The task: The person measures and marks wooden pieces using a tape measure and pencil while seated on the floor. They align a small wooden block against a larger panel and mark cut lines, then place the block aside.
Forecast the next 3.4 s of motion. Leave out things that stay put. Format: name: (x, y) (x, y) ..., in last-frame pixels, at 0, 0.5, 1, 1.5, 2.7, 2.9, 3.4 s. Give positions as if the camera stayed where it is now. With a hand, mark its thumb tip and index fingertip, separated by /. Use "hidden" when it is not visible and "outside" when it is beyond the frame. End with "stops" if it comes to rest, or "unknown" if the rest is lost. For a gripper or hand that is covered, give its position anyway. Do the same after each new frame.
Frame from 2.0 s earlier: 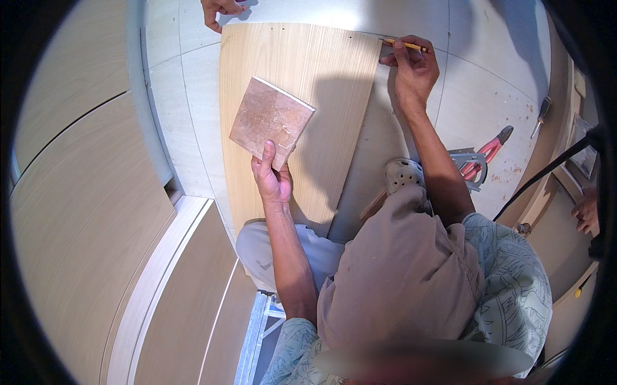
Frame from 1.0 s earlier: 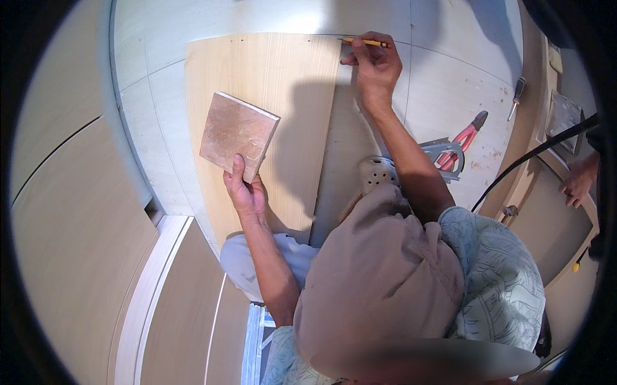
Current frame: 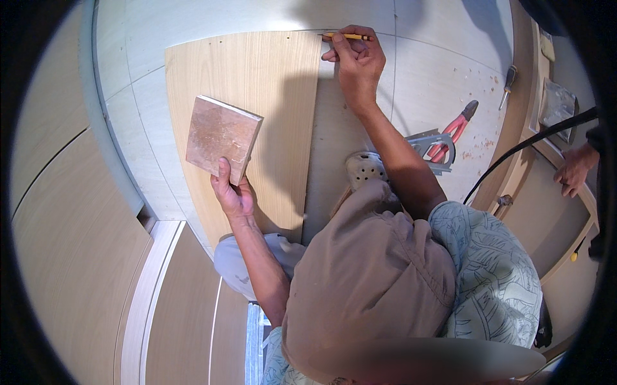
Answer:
small square wooden block: (224, 140) (235, 139) (361, 118) (383, 95) (388, 90) stops
yellow pencil: (346, 36) (357, 53) (402, 102) (424, 90) (350, 38) (353, 37) (378, 49)
left hand: (220, 160)/(219, 148) (234, 161)/(231, 148) (353, 139)/(341, 126) (202, 177)/(185, 181) (205, 181)/(186, 187) stops
right hand: (337, 37)/(342, 32) (358, 48)/(353, 50) (386, 93)/(377, 88) (409, 75)/(403, 71) (344, 36)/(342, 28) (346, 34)/(343, 30) (371, 44)/(365, 50)

